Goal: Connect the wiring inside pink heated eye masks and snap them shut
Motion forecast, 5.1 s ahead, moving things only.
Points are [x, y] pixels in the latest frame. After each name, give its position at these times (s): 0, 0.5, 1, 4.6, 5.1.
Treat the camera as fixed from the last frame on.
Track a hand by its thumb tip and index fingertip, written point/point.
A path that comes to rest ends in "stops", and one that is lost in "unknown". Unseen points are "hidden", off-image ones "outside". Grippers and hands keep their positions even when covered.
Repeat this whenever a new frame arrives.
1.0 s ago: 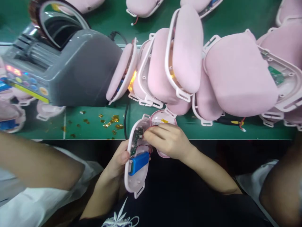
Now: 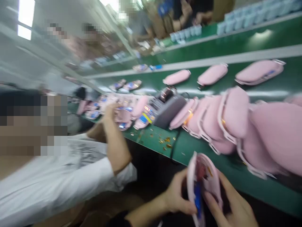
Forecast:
pink heated eye mask: [204, 188] [198, 189] [200, 188] [195, 165] [196, 168]
left hand: outside/[202, 178] [196, 213]/[198, 184] [201, 212]/[200, 183] [114, 112]/[116, 108] [193, 175]/[196, 164]

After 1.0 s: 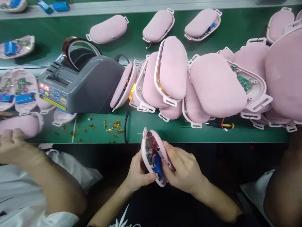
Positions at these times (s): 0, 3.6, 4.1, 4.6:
pink heated eye mask: [156, 156] [149, 138] [151, 140] [169, 145]
left hand: [156, 177]/[159, 150] outside [145, 149]/[153, 135] [166, 155]/[170, 142]

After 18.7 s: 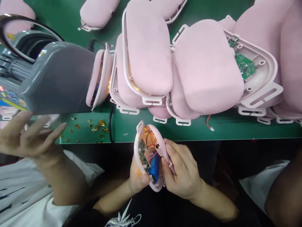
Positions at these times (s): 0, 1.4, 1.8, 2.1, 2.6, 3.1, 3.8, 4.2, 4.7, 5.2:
pink heated eye mask: [152, 156] [163, 183] [177, 177] [158, 168] [190, 145] [182, 163] [185, 149] [180, 149] [184, 152] [186, 153]
right hand: [167, 159]/[166, 143] [167, 179]/[164, 144] [177, 184]/[174, 176] [187, 184]/[188, 145] [192, 153]/[198, 142] [191, 164]/[189, 172] [210, 153]/[208, 141] [189, 154]/[188, 154] [193, 160]/[197, 152] [196, 158]/[199, 152]

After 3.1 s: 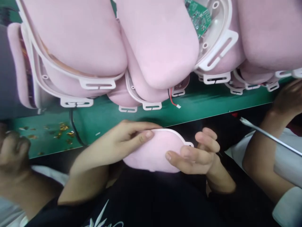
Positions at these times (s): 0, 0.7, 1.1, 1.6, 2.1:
pink heated eye mask: [156, 150] [157, 135] [154, 136] [157, 138] [158, 138]
left hand: [151, 139]/[159, 131] [150, 143]/[151, 136] [146, 144]/[148, 140] [153, 150]/[155, 140] [154, 148]/[156, 140]
right hand: [169, 148]/[166, 156] [184, 133]/[180, 121] [164, 139]/[159, 138] [169, 143]/[169, 135] [172, 141]/[171, 134]

